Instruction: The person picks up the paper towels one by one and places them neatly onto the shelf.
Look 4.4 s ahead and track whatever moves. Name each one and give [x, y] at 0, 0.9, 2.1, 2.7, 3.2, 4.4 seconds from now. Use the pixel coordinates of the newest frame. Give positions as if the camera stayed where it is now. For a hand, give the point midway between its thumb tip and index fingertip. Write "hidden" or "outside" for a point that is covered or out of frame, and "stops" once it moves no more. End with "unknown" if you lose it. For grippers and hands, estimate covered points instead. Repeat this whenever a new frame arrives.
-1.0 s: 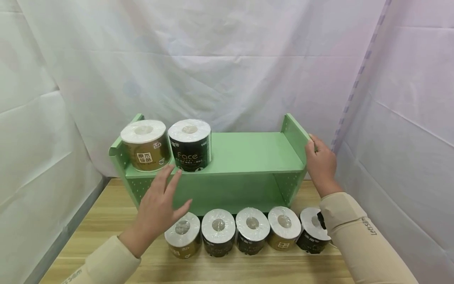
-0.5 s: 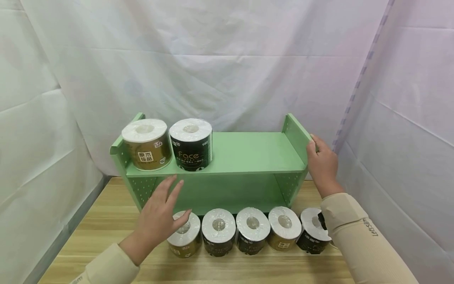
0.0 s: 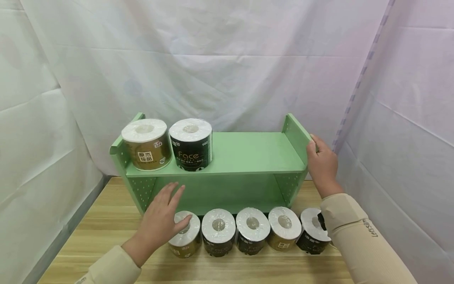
left hand: [185, 203] [188, 212] [193, 228] [192, 230] [192, 229] [188, 230]

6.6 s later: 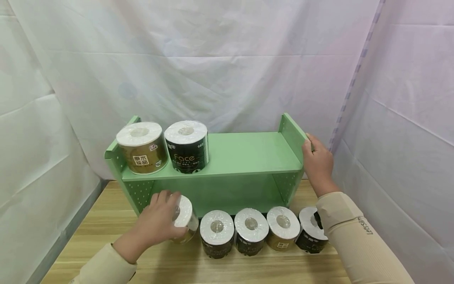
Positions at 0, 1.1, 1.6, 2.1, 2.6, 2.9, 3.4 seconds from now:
gold-wrapped paper roll: [178, 219] [190, 210] [198, 205] [208, 195] [216, 182] [220, 173] hidden
left hand: [181, 213] [194, 205] [200, 201] [209, 191] [216, 179] [220, 170] unknown

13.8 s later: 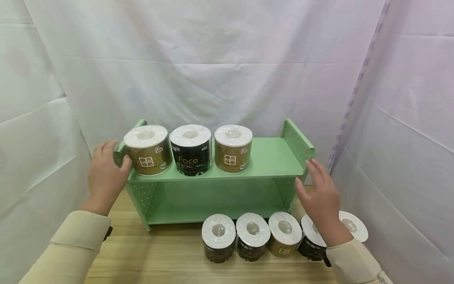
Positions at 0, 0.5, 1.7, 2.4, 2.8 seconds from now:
right hand: [305, 171] [292, 180] [267, 194] [251, 198] [241, 204]

